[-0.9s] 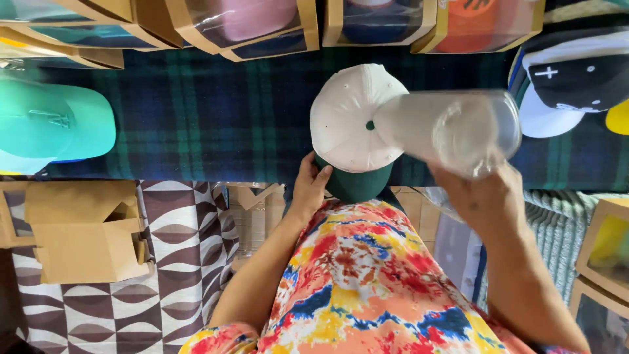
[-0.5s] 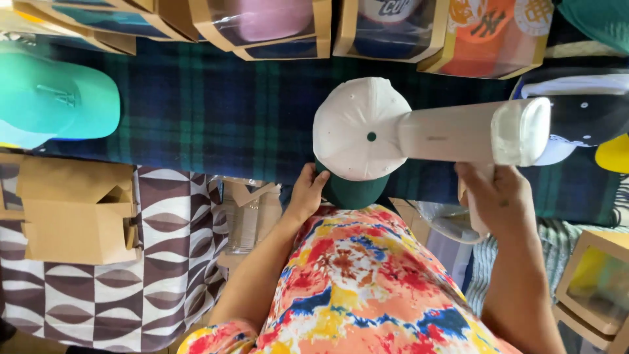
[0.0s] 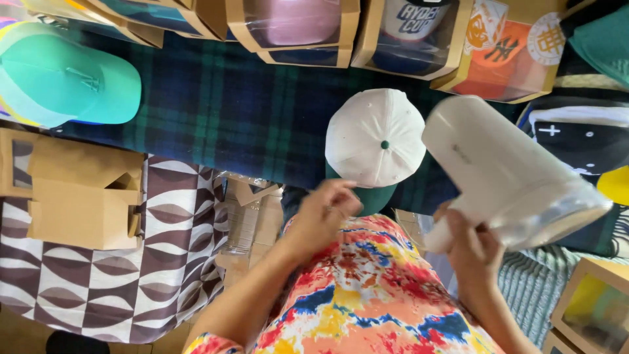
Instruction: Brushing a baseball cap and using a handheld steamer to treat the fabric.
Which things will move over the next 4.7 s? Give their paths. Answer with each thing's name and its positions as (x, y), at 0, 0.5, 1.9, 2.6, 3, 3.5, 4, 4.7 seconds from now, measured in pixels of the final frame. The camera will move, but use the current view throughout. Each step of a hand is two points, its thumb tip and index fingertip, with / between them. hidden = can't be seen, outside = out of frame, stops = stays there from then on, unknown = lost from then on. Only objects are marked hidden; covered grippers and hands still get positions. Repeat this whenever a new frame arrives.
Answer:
white handheld steamer: (501, 177) (225, 120) (223, 101) stops
white baseball cap with green brim: (374, 147) (374, 147) (393, 139) (386, 165) (390, 162) (394, 160) (374, 158) (383, 158)
left hand: (358, 203)/(358, 186) (241, 141)/(241, 137) (353, 125)/(350, 99) (339, 143)/(342, 131) (332, 134)/(348, 112) (371, 102)/(379, 104) (396, 115)/(402, 117) (350, 112)/(352, 111)
right hand: (449, 206)/(446, 211) (332, 191)/(327, 170) (441, 119)/(445, 97) (467, 119)/(454, 147) (458, 155)/(445, 138) (475, 153)/(429, 126) (440, 157)/(411, 138) (429, 125)/(408, 117)

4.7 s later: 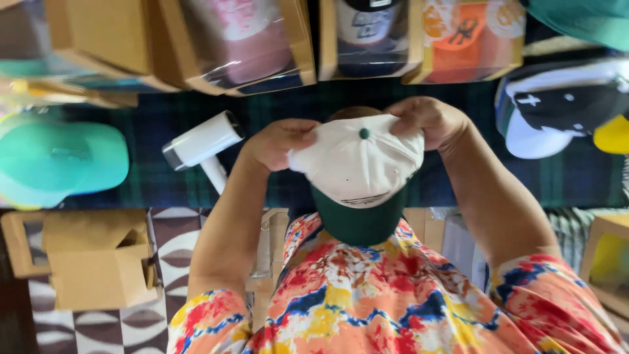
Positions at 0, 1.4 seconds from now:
white baseball cap with green brim: (359, 175) (568, 110)
left hand: (318, 138)/(319, 136) (553, 92)/(540, 95)
right hand: (397, 132)/(375, 129) (562, 133)/(580, 119)

